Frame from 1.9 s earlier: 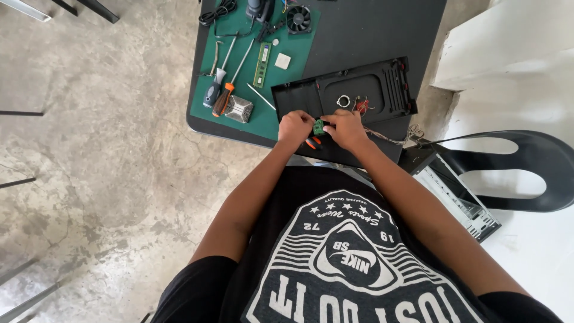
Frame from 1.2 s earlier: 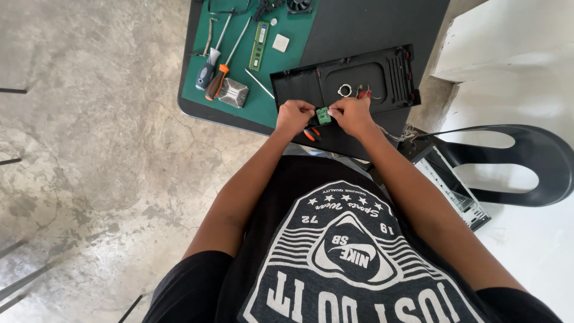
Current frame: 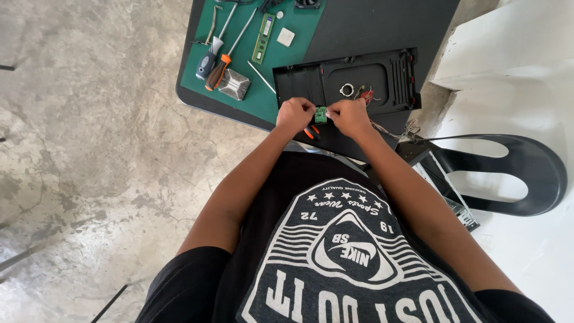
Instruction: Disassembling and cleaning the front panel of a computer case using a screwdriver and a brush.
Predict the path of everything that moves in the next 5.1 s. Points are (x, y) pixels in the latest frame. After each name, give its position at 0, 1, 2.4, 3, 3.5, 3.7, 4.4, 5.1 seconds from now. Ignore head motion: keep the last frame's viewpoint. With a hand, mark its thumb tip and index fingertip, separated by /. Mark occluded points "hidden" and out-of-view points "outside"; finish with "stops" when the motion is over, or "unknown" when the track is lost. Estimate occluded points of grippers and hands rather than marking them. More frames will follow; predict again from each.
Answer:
small green circuit board with wires: (320, 115) (321, 115) (348, 100) (397, 107) (404, 127) (398, 132) (362, 121) (364, 125)
black computer case front panel: (347, 86) (347, 86) (347, 86) (350, 95) (351, 93) (358, 88) (389, 92) (391, 100)
left hand: (313, 110)/(315, 109) (315, 114)/(315, 109) (308, 95)/(310, 94) (284, 102)/(273, 97) (282, 90)/(277, 85) (294, 81)/(284, 69) (341, 110)/(341, 67) (337, 126)/(350, 78)
right hand: (329, 114)/(326, 112) (327, 112)/(324, 106) (354, 103)/(350, 102) (390, 108)/(390, 109) (400, 129)/(400, 123) (397, 135)/(398, 129) (364, 126)/(368, 121) (364, 132)/(372, 119)

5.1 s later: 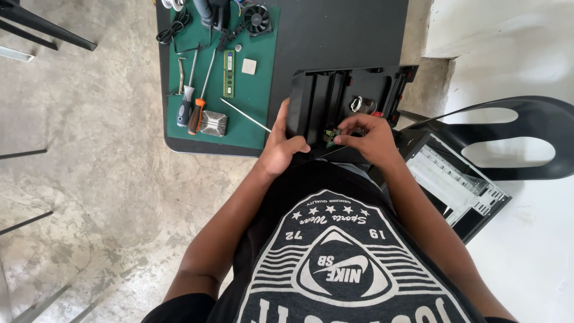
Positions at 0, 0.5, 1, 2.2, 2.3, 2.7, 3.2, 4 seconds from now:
small green circuit board with wires: (332, 136) (338, 137) (339, 136) (312, 121) (312, 121) (308, 121) stops
black computer case front panel: (348, 108) (357, 107) (355, 104) (341, 99) stops
left hand: (304, 146)/(304, 96) (315, 151)/(317, 100) (332, 144)/(319, 93) (295, 111)/(285, 103) (294, 112)/(280, 99) (282, 119)/(266, 92) (306, 121)/(302, 116) (243, 93)/(244, 90)
right hand: (334, 143)/(339, 129) (339, 138)/(346, 127) (340, 135)/(347, 127) (314, 125)/(321, 117) (315, 125)/(322, 118) (310, 124)/(318, 119) (311, 124)/(317, 117) (284, 143)/(296, 139)

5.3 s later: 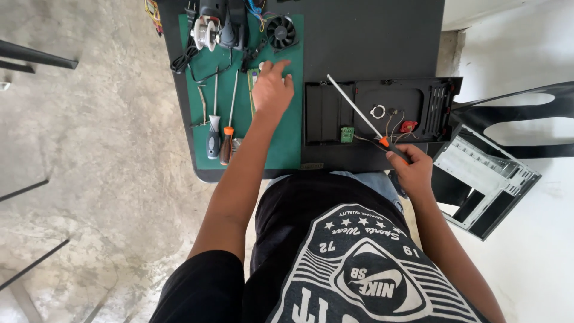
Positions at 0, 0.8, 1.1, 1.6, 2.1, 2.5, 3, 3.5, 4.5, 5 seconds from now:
long screwdriver with black and orange handle: (370, 125) (349, 111) (356, 97) (343, 42) (331, 7) (329, 11) (339, 23) (343, 125) (332, 1) (329, 9)
left hand: (287, 75)/(287, 62) (289, 136)/(288, 134) (292, 135)/(292, 132) (294, 131)/(293, 130) (292, 131)/(293, 131) (292, 130)/(293, 130) (282, 99)/(287, 106) (270, 63)/(278, 80) (279, 138)/(287, 136) (269, 127)/(277, 127)
right hand: (390, 154)/(390, 153) (370, 139)/(372, 139) (376, 126)/(377, 126) (359, 67)/(364, 64) (336, 18)/(339, 16) (334, 20)/(337, 18) (357, 44)/(358, 36) (369, 152)/(374, 134) (338, 6)/outside (345, 26)/(348, 19)

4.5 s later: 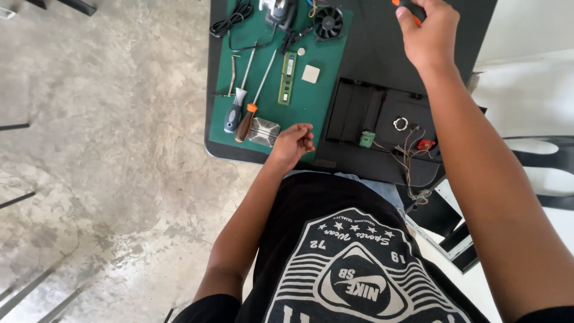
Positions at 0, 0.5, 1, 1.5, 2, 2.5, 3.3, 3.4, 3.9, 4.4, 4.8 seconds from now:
long screwdriver with black and orange handle: (397, 3) (395, 8) (356, 131) (397, 149) (395, 48) (389, 54) (383, 63) (383, 64) (377, 73) (416, 85) (379, 154)
left hand: (304, 127)/(312, 127) (298, 113)/(305, 116) (298, 72)/(309, 84) (300, 108)/(308, 113) (314, 138)/(323, 138) (308, 150)/(316, 147) (338, 145)/(335, 145) (341, 144)/(340, 141) (345, 126)/(348, 124) (334, 108)/(333, 101) (336, 105)/(339, 105)
right hand: (402, 9)/outside (407, 28)/(411, 22) (380, 160)/(385, 144) (422, 177)/(423, 168) (425, 70)/(432, 52) (428, 73)/(428, 55) (420, 85)/(419, 68) (420, 87)/(420, 70) (402, 96)/(410, 77) (420, 110)/(432, 93) (391, 186)/(398, 170)

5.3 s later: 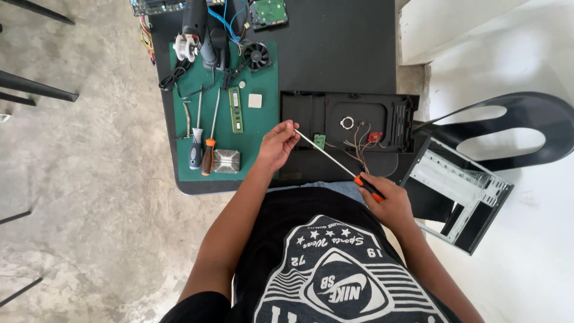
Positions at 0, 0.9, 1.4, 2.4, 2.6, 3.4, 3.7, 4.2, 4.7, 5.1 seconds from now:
long screwdriver with black and orange handle: (341, 166) (344, 168) (339, 167) (359, 160) (368, 165) (366, 168) (365, 168) (356, 152) (340, 137) (333, 138)
left hand: (289, 124)/(292, 122) (296, 126)/(300, 122) (293, 124)/(298, 120) (317, 138)/(314, 133) (318, 137)/(318, 136) (315, 134)/(317, 138) (316, 136)/(317, 139) (317, 136)/(316, 141) (319, 147)/(318, 136) (321, 148)/(319, 137)
right hand: (360, 191)/(360, 176) (363, 195)/(364, 181) (357, 192)/(358, 176) (376, 190)/(380, 173) (388, 190)/(391, 174) (386, 190)/(387, 174) (385, 189)/(386, 173) (384, 172)/(376, 156) (363, 146)/(365, 139) (351, 151)/(350, 132)

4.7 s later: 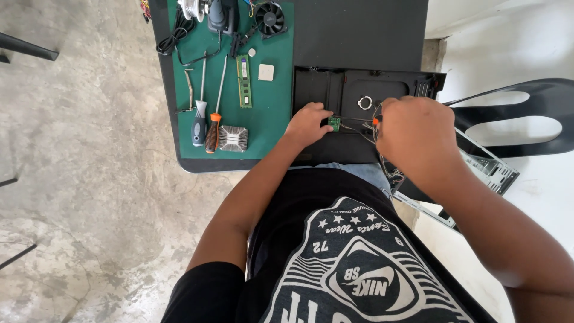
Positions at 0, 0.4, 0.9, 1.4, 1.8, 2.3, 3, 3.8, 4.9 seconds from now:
left hand: (331, 126)/(331, 114) (333, 128)/(331, 115) (342, 121)/(337, 119) (345, 118)/(341, 121) (345, 120)/(344, 117) (345, 119)/(343, 120) (341, 119)/(331, 133) (336, 114)/(331, 125) (344, 116)/(338, 127)
right hand: (392, 132)/(393, 125) (378, 137)/(377, 115) (346, 120)/(378, 111) (366, 107)/(395, 131) (364, 113)/(390, 123) (365, 121)/(381, 124) (345, 131)/(356, 128) (360, 106)/(371, 114) (365, 131)/(361, 128)

